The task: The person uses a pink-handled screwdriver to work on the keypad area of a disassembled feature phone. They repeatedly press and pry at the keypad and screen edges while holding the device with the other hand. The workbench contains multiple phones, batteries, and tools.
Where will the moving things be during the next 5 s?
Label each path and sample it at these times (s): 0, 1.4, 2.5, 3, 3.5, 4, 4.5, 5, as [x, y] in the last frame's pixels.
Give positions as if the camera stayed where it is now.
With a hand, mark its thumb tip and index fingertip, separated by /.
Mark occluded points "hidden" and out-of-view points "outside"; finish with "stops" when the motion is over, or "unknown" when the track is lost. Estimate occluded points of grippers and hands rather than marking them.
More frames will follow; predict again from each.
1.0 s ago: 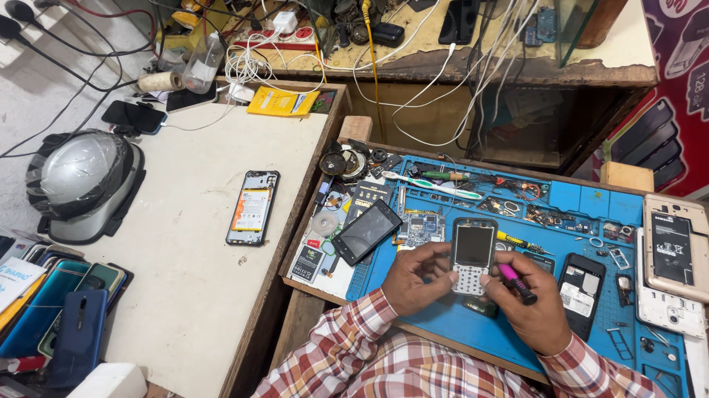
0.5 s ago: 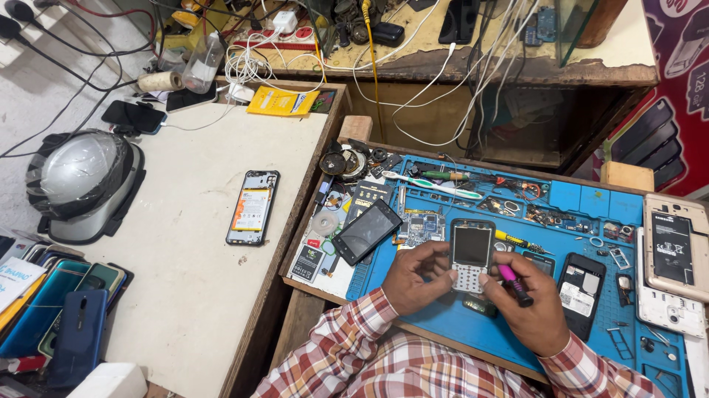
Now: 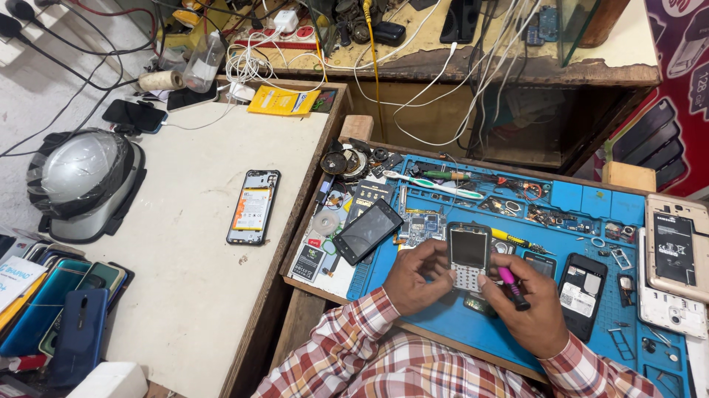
disassembled feature phone with white keypad: [469, 258] [467, 259] [470, 257] [472, 257] [475, 253] [474, 255] [479, 222] [476, 193]
pink and black screwdriver: [511, 285] [509, 286] [512, 283] [513, 284] [516, 282] [515, 279] [520, 245] [511, 209]
left hand: [453, 275]/[458, 252] [453, 276]/[457, 252] [454, 277]/[459, 250] [457, 278]/[462, 251] [455, 273]/[459, 243] [455, 275]/[460, 250] [463, 239]/[464, 220] [467, 205]/[467, 182]
right hand: [481, 284]/[482, 261] [480, 284]/[483, 261] [482, 282]/[486, 258] [483, 282]/[486, 260] [487, 281]/[491, 260] [485, 281]/[484, 263] [492, 244]/[487, 231] [486, 204]/[478, 200]

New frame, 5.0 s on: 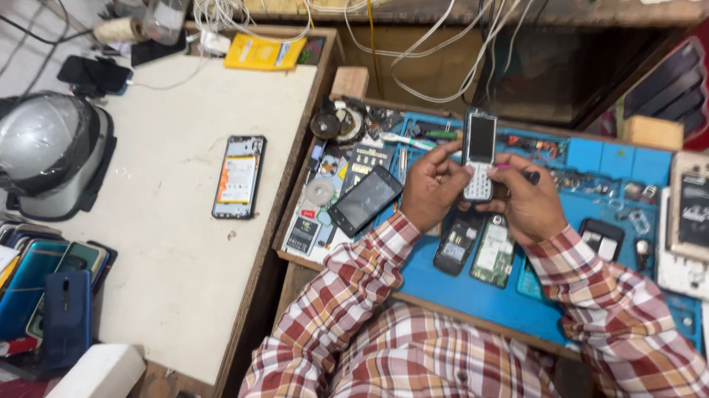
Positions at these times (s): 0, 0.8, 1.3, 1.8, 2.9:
disassembled feature phone with white keypad: [480, 156] [475, 174] [471, 167] [477, 165] [483, 157]
left hand: [470, 170]/[470, 143] [459, 189]/[463, 163] [460, 185]/[459, 154] [464, 190]/[460, 159] [467, 191]/[465, 159]
right hand: [491, 169]/[482, 164] [488, 186]/[480, 182] [487, 186]/[478, 173] [490, 184]/[487, 171] [492, 186]/[487, 162]

